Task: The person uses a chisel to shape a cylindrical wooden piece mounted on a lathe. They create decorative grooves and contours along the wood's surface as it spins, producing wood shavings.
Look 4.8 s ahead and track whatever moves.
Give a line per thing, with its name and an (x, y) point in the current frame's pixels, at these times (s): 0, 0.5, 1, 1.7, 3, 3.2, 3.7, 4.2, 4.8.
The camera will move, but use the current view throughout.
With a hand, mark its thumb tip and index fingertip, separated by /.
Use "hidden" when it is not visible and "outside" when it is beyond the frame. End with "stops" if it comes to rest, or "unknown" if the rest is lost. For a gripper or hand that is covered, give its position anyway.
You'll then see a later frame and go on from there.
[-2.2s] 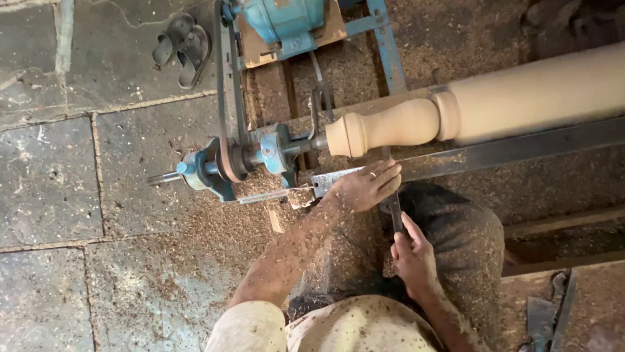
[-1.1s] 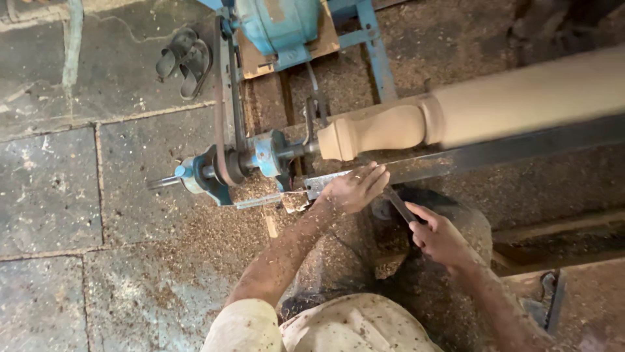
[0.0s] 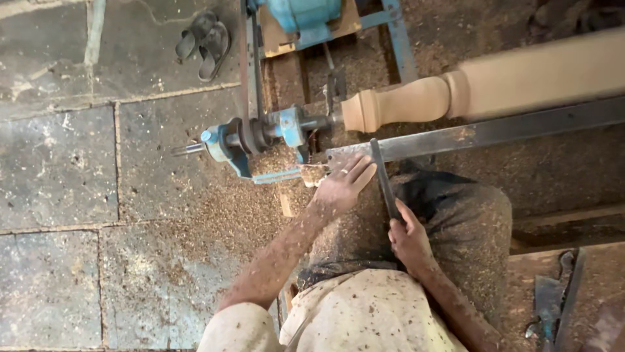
narrow dark chisel: (387, 191) (384, 178) (376, 178) (377, 180) (373, 187) (371, 184) (379, 180) (385, 178) (396, 177)
left hand: (359, 184)/(373, 164) (366, 166)/(379, 150) (364, 167)/(382, 150) (368, 165)/(375, 150) (371, 164)/(374, 151) (368, 166)/(373, 153) (366, 166)/(374, 150) (366, 167)/(373, 151) (371, 168)/(387, 149)
right hand: (390, 223)/(392, 202) (398, 209)/(397, 190) (379, 214)/(384, 196) (390, 212)/(391, 193) (384, 214)/(387, 195) (379, 216)/(384, 197) (394, 213)/(393, 192) (397, 208)/(396, 187) (395, 212)/(399, 193)

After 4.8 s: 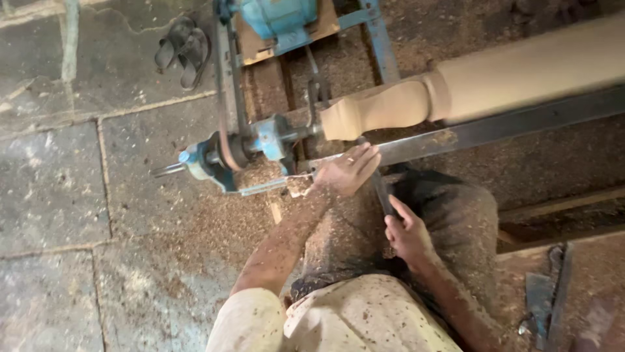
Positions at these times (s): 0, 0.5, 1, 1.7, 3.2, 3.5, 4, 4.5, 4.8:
narrow dark chisel: (382, 193) (507, 276) (501, 277) stops
wide flat chisel with wooden handle: (538, 315) (538, 315) (538, 315) (538, 315) (546, 313) (440, 192) (429, 173) stops
long flat steel tool: (561, 293) (561, 293) (561, 293) (596, 288) (506, 289) stops
left hand: (358, 176)/(373, 157) (385, 175)/(383, 145) (409, 228)/(402, 218) (377, 178)/(339, 154) (389, 175)/(392, 155) (410, 171)/(424, 154) (416, 163)/(427, 141) stops
right hand: (386, 219)/(389, 198) (490, 312)/(499, 291) (520, 311)/(519, 309) (569, 312)/(579, 310) (538, 321)/(549, 308) (439, 223)/(430, 210) (425, 206)/(429, 188) stops

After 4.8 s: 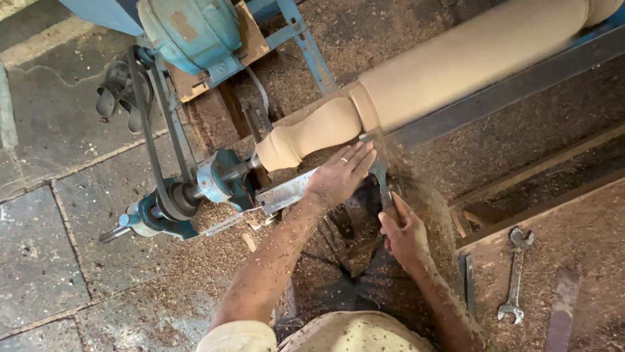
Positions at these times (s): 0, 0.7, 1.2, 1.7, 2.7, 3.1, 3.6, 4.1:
wide flat chisel with wooden handle: (383, 184) (381, 183) (380, 184) (381, 186) (407, 174) (408, 166) (404, 167) (390, 180)
right hand: (382, 215)/(388, 193) (380, 217)/(392, 190) (379, 218)/(391, 190) (380, 219)/(391, 191) (421, 202)/(417, 173) (426, 195)/(419, 173) (417, 203)/(417, 174) (401, 218)/(407, 185)

